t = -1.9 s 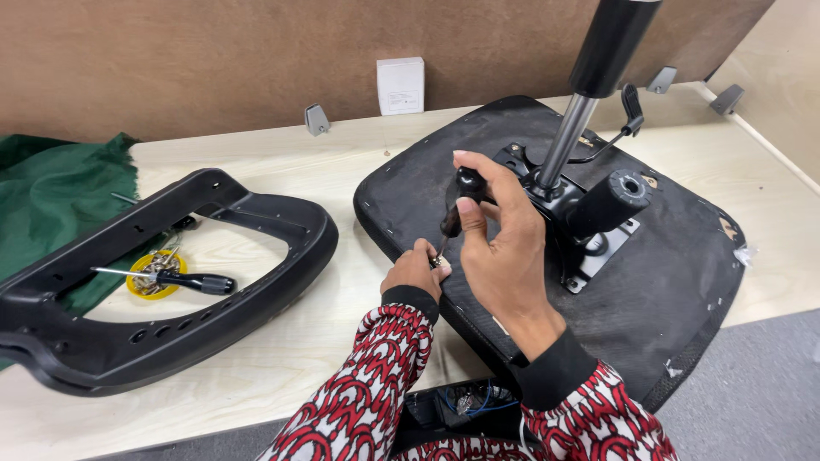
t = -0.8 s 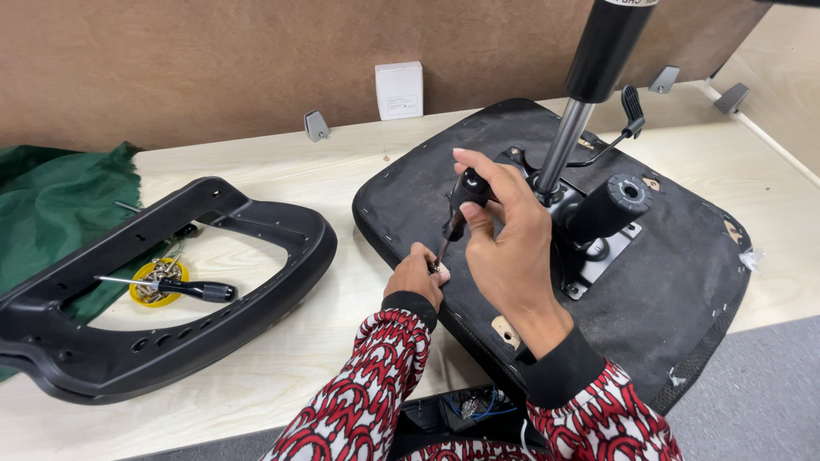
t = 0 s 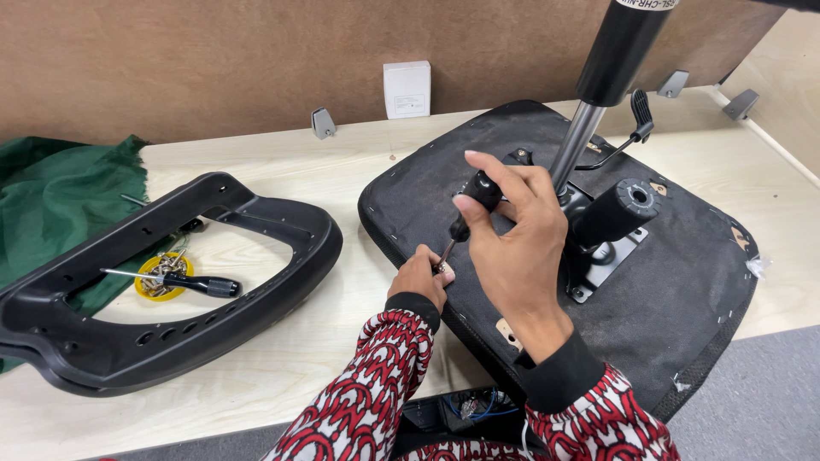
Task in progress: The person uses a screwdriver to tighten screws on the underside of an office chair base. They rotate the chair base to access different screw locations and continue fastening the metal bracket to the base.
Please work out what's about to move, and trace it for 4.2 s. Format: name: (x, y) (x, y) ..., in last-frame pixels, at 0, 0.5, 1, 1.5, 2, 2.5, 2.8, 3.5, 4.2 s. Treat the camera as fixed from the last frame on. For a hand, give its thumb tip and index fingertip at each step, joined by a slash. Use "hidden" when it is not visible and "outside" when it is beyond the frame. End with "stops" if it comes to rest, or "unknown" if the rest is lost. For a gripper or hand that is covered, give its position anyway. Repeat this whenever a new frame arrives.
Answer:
black-handled screwdriver: (470, 210) (462, 208) (460, 208) (466, 209) (468, 207) (463, 209) (455, 206) (460, 211) (450, 212)
right hand: (460, 201)/(470, 155) (451, 201)/(454, 150) (445, 202)/(451, 152) (448, 198)/(459, 164) (452, 194)/(459, 153) (443, 200)/(452, 163) (445, 201)/(445, 161) (447, 202)/(454, 166) (448, 215)/(436, 166)

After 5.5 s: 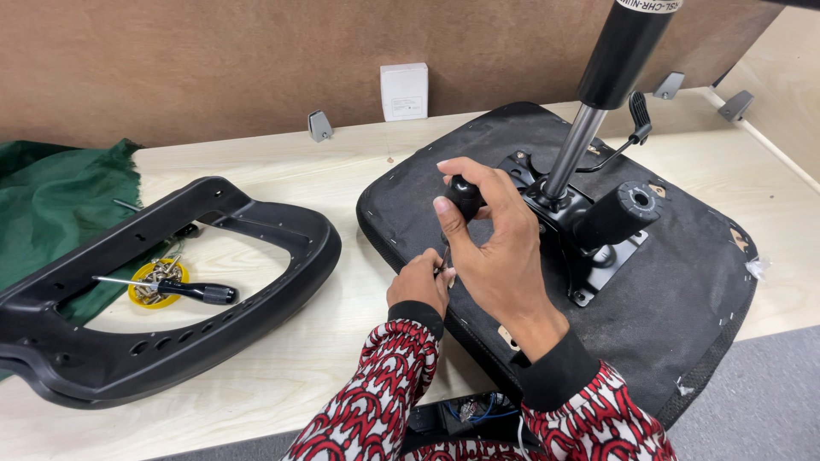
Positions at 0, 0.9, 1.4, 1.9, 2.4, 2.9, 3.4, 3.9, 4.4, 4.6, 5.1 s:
left hand: (452, 271)/(438, 272) (449, 274)/(442, 257) (456, 276)/(436, 255) (453, 273)/(432, 246) (460, 276)/(432, 259) (456, 279)/(450, 261) (458, 275)/(437, 260) (453, 276)/(440, 260) (454, 273)/(442, 252) (451, 274)/(437, 261) (450, 276)/(442, 250)

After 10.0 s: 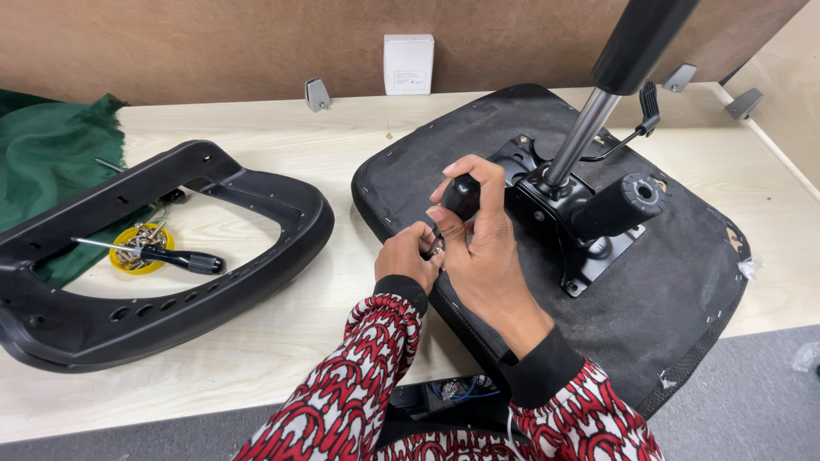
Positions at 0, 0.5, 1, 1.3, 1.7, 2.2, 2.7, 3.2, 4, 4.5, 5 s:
black-handled screwdriver: (457, 206) (460, 204) (450, 205) (444, 208) (452, 209) (447, 207) (439, 206) (441, 206) (435, 208) (434, 207) (440, 203)
left hand: (444, 255)/(430, 244) (440, 256)/(432, 243) (436, 255)/(430, 240) (441, 244)/(432, 235) (435, 250)/(430, 246) (431, 251)/(426, 242) (439, 255)/(427, 247) (437, 254)/(428, 248) (443, 237)/(434, 239) (447, 234)/(434, 241) (452, 236)/(441, 248)
right hand: (431, 204)/(452, 172) (434, 205)/(456, 170) (423, 207)/(443, 171) (414, 214)/(435, 179) (421, 211)/(444, 177) (417, 213)/(439, 177) (411, 212)/(430, 177) (411, 213)/(432, 176) (405, 214)/(425, 178) (405, 213)/(424, 179) (410, 210)/(430, 172)

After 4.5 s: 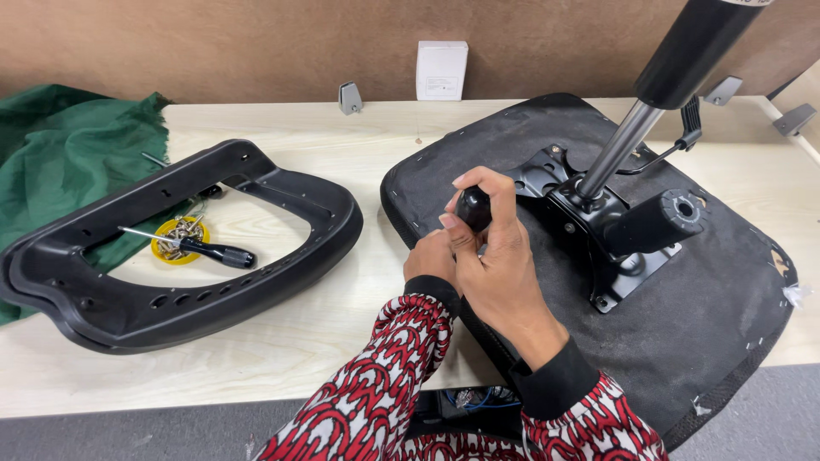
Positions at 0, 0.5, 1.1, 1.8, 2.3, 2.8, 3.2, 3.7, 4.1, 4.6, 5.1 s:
black-handled screwdriver: (471, 213) (478, 209) (488, 208) (489, 213) (498, 210) (494, 210) (489, 211) (486, 213) (490, 214) (491, 219) (483, 222)
left hand: (478, 240)/(465, 247) (483, 243)/(470, 254) (465, 262)/(461, 255) (471, 256)/(456, 248) (469, 261)/(464, 242) (469, 263)/(459, 249) (475, 256)/(466, 241) (466, 247)/(460, 238) (479, 248)/(466, 242) (466, 251)/(459, 240) (488, 237)/(460, 229)
right hand: (441, 217)/(463, 184) (447, 214)/(470, 177) (455, 214)/(484, 177) (456, 217)/(486, 182) (465, 215)/(496, 179) (459, 215)/(490, 178) (454, 218)/(485, 180) (452, 220)/(480, 184) (456, 219)/(485, 185) (458, 228)/(487, 188) (449, 229)/(475, 192)

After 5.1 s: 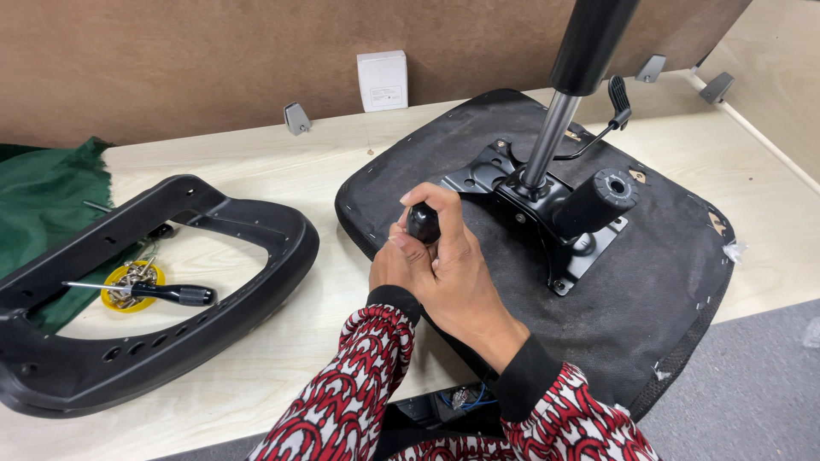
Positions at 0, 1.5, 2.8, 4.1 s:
black-handled screwdriver: (422, 225) (414, 230) (406, 234) (411, 227)
left hand: (440, 236)/(415, 232) (436, 244)/(425, 252) (432, 243)/(417, 255) (432, 247)/(422, 249)
right hand: (391, 236)/(409, 197) (387, 244)/(398, 203) (380, 247)/(389, 207) (384, 242)/(396, 200)

